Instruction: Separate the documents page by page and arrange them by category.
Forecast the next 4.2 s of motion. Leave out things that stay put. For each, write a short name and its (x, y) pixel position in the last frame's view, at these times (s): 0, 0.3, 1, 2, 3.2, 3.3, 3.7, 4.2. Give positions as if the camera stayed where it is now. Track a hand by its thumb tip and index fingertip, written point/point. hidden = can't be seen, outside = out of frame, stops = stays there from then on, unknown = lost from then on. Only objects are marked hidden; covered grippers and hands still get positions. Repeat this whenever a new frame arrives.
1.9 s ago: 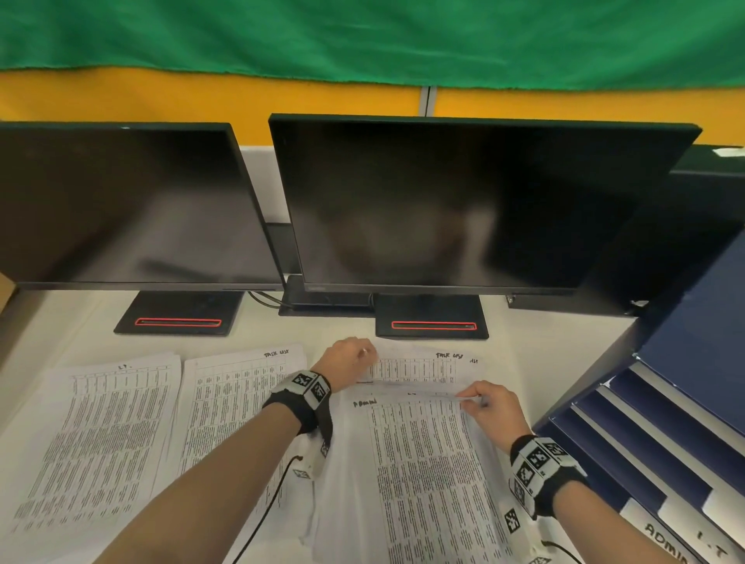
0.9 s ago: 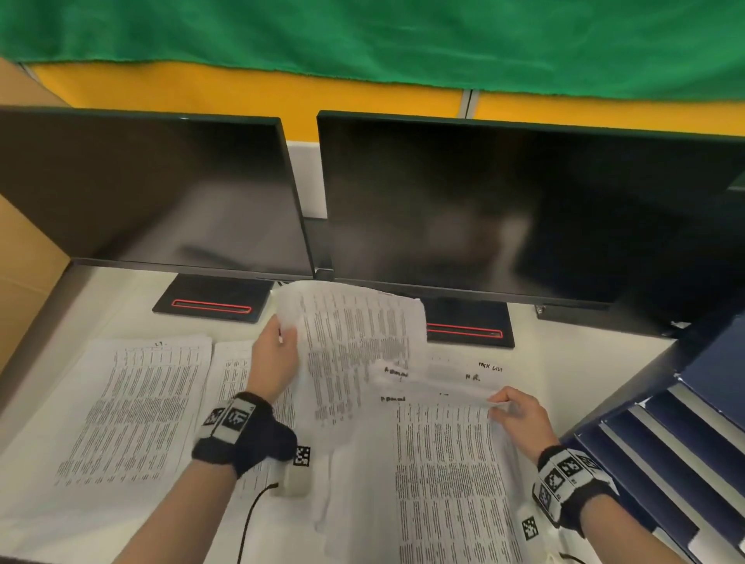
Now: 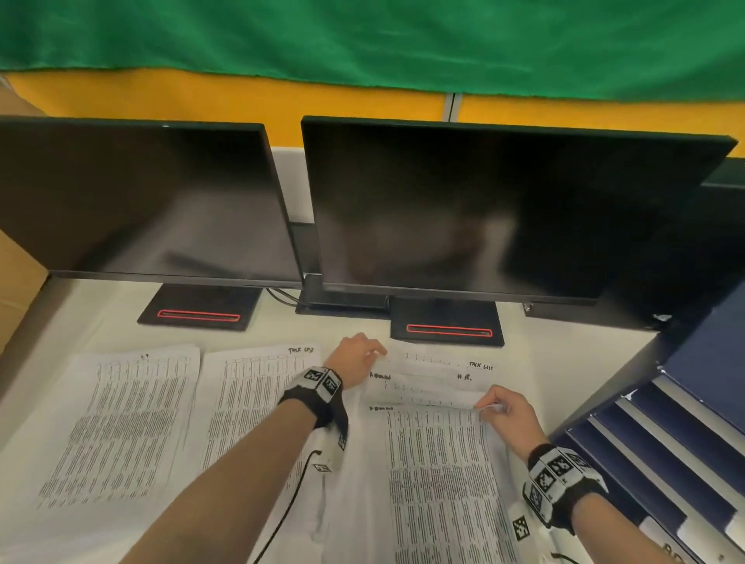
printed sheet marked Task List: hidden hidden (438, 378) (428, 380) (311, 360) (283, 395) (265, 423) (251, 410)
left hand: (373, 352)/(383, 356) (395, 371)/(391, 365) (383, 370)/(391, 369) (381, 360)/(385, 352) (236, 328)/(240, 325) (215, 346)/(219, 341) (220, 373)/(201, 351) (394, 381)/(396, 372)
right hand: (481, 411)/(479, 412) (487, 415)/(481, 411) (484, 420)/(474, 419) (473, 414)/(463, 417) (489, 412)/(478, 412) (490, 412)/(480, 413) (484, 412)/(473, 412) (480, 418)/(467, 419)

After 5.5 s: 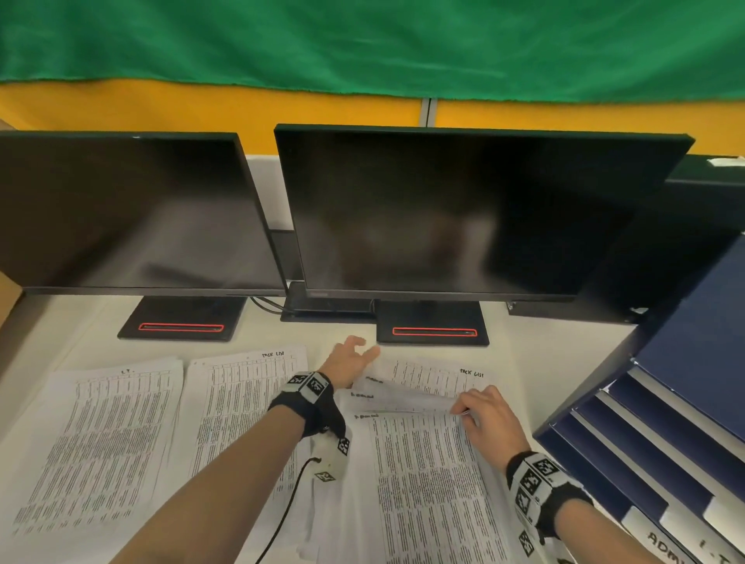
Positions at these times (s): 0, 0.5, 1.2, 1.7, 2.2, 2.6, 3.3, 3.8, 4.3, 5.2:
printed sheet marked Task List: (428, 376) (431, 376) (263, 383) (271, 412) (250, 409) stops
left hand: (381, 351)/(369, 346) (380, 373)/(372, 357) (194, 352)/(202, 352) (273, 345)/(272, 333) (363, 408)/(362, 407) (372, 413)/(372, 397) (369, 401)/(369, 390) (362, 385)/(359, 395) (366, 382)/(349, 383) (364, 388)/(360, 379)
right hand: (464, 414)/(451, 418) (467, 414)/(457, 418) (482, 421)/(473, 421) (467, 405)/(458, 409) (460, 397)/(465, 391) (469, 396)/(485, 410) (472, 393)/(476, 398) (498, 418)/(496, 420) (481, 419)/(480, 416) (471, 411)/(470, 408)

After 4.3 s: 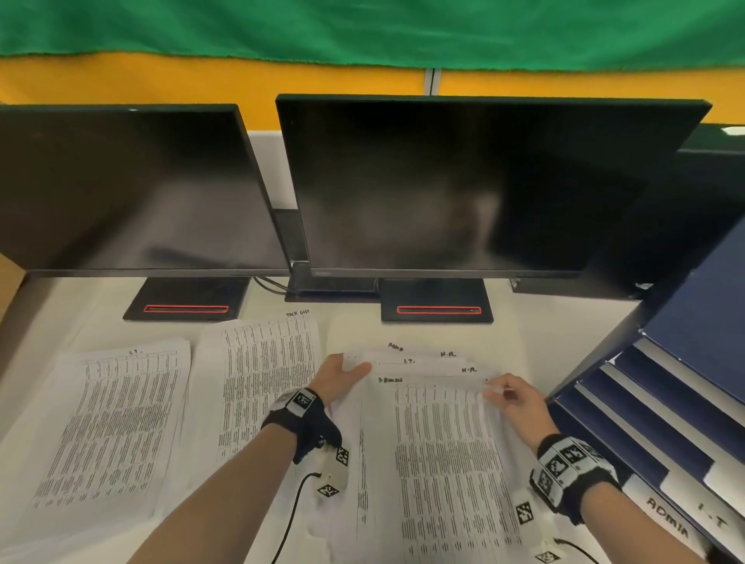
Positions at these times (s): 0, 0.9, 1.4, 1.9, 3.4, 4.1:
stack of mixed printed documents: (440, 459) (434, 457) (433, 462) (437, 458) (424, 463) (424, 467)
left hand: (372, 360)/(355, 361) (371, 365)/(366, 357) (371, 377)/(373, 362) (390, 374)/(379, 367) (368, 369)/(367, 351) (391, 399)/(395, 397)
right hand: (486, 394)/(485, 390) (477, 386)/(475, 383) (477, 394)/(475, 390) (486, 383)/(482, 381) (461, 413)/(466, 409) (467, 414)/(469, 414)

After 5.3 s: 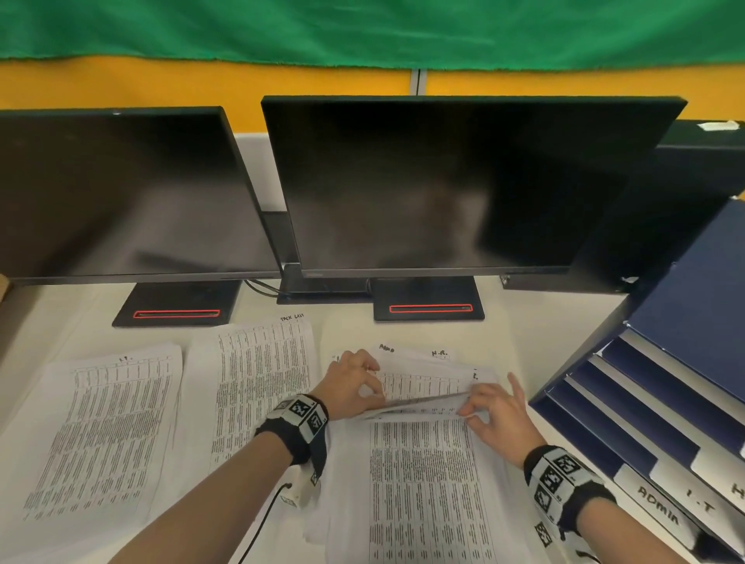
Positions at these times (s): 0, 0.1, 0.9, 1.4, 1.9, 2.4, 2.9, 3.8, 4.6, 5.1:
stack of mixed printed documents: (417, 469) (418, 468) (422, 462) (491, 470) (425, 471) (427, 474) (424, 474) (427, 475) (424, 472) (420, 471)
printed sheet marked Admin: (425, 384) (420, 378) (342, 305) (399, 451) (425, 471) (427, 478) (426, 478) (430, 479) (428, 475) (424, 473)
printed sheet marked Admin: hidden hidden hidden hidden hidden hidden hidden (429, 380) (423, 368) (368, 296)
left hand: (388, 401)/(382, 398) (379, 374)/(375, 377) (273, 234)/(275, 237) (346, 347)/(350, 353) (374, 380)/(375, 383) (367, 359)/(383, 354) (386, 358)/(385, 358) (389, 378)/(393, 381) (394, 358)/(389, 355) (297, 231)/(307, 229)
right hand: (465, 417)/(458, 419) (464, 414)/(456, 416) (457, 400)/(460, 395) (456, 390)/(458, 383) (457, 416)/(458, 396) (462, 430)/(466, 427) (462, 429)/(466, 431) (469, 424)/(468, 426) (463, 405)/(458, 398) (457, 409)/(455, 399)

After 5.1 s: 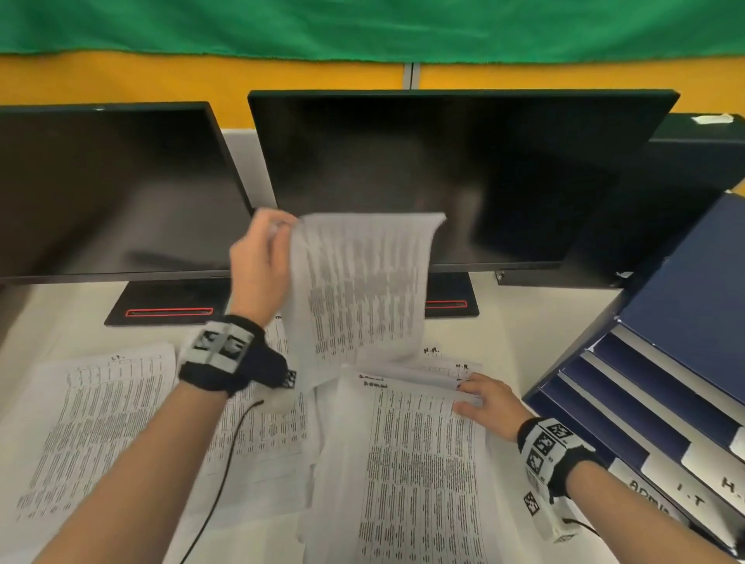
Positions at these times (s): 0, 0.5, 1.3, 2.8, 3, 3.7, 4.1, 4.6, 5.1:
stack of mixed printed documents: (413, 467) (481, 474) (411, 461) (410, 459) (408, 457) (411, 512) (404, 463) (397, 462) (391, 460)
printed sheet marked Admin: (359, 293) (404, 439) (416, 460) (414, 458) (412, 456) (411, 510) hidden hidden hidden
printed sheet marked Admin: hidden hidden hidden (413, 366) (425, 353) (384, 373) (402, 458) (398, 463) (393, 461)
left hand: (286, 228)/(296, 226) (351, 339)/(357, 342) (370, 346)/(381, 346) (379, 343)/(377, 346) (386, 324)/(381, 322) (317, 269)/(322, 275) (373, 365)/(376, 368) (359, 359)/(360, 356) (384, 365)/(388, 362)
right hand: (450, 405)/(448, 396) (460, 395)/(452, 383) (457, 412)/(448, 410) (463, 420)/(455, 415) (460, 401)/(450, 399) (459, 394)/(454, 379) (453, 363)/(446, 379) (463, 429)/(454, 428) (456, 408)/(448, 406)

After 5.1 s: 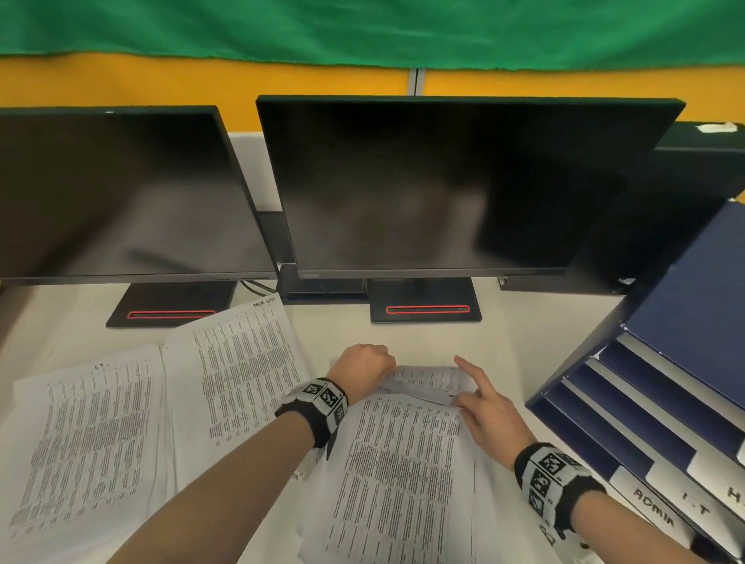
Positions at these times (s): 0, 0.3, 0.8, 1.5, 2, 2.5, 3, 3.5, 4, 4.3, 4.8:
stack of mixed printed documents: (398, 467) (394, 471) (395, 471) (405, 467) (403, 496) (397, 439) stops
printed sheet marked Admin: (396, 467) (392, 471) (394, 471) (402, 467) (398, 497) hidden hidden hidden hidden hidden hidden
sheaf of printed Admin pages: hidden hidden (396, 369) (402, 319) (356, 336) (416, 426) (401, 386) (402, 269) (407, 289) (386, 274) (106, 327)
left hand: (387, 370)/(391, 367) (396, 377)/(403, 374) (344, 360)/(339, 349) (355, 266)/(361, 269) (276, 235)/(282, 240) (359, 336)/(359, 334) (342, 313)/(344, 308) (350, 248)/(344, 231) (358, 282)/(355, 274) (339, 293)/(335, 278) (47, 361)/(34, 347)
right hand: (459, 414)/(451, 412) (459, 412)/(448, 410) (461, 423)/(451, 416) (473, 400)/(458, 399) (469, 389)/(464, 379) (472, 370)/(463, 368) (452, 368)/(443, 355) (433, 279)/(439, 273) (436, 298)/(440, 271) (424, 287)/(430, 264) (358, 362)/(362, 330)

